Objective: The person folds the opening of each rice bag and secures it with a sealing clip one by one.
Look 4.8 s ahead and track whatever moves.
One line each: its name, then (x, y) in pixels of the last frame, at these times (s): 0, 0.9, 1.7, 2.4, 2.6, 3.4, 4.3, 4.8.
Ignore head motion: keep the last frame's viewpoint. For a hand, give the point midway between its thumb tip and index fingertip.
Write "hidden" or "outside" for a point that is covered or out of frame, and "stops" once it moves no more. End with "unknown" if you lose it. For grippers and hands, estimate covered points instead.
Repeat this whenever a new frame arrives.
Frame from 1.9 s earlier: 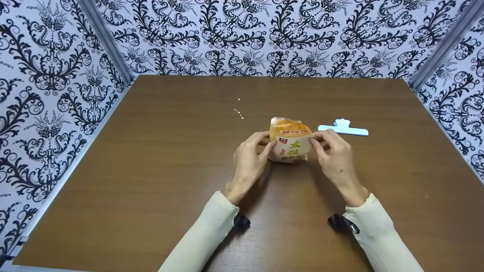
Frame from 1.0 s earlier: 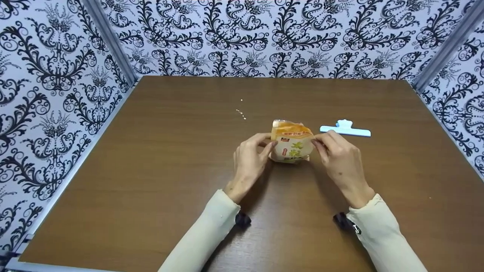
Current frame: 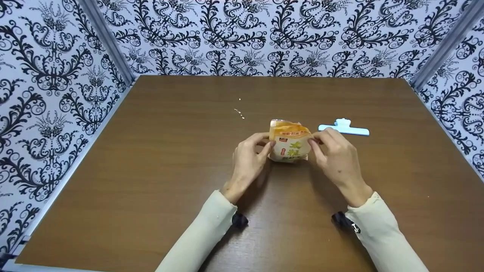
left hand: (276, 140) (283, 143) (281, 143) (281, 143) (281, 143) (280, 143) (285, 137) (288, 134)
right hand: (312, 142) (306, 135) (308, 136) (305, 132) (303, 130) (303, 130) (309, 132) (309, 130)

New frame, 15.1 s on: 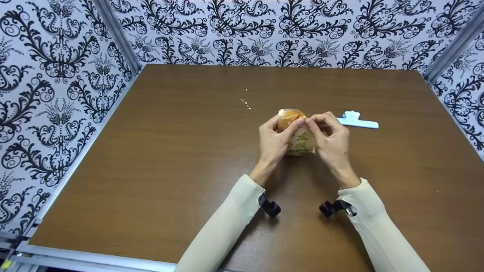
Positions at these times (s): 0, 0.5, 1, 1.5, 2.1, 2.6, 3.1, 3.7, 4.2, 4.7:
right hand: (309, 123) (308, 124) (308, 125) (307, 125) (307, 126) (309, 128) (311, 129) (313, 131) stops

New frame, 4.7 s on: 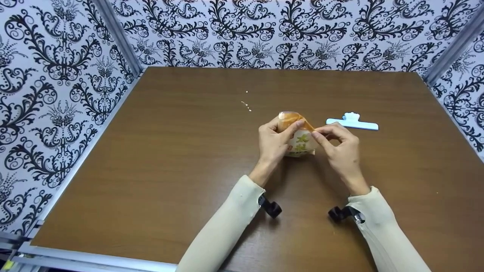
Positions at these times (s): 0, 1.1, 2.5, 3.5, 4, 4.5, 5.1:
right hand: (315, 135) (318, 137) (321, 140) stops

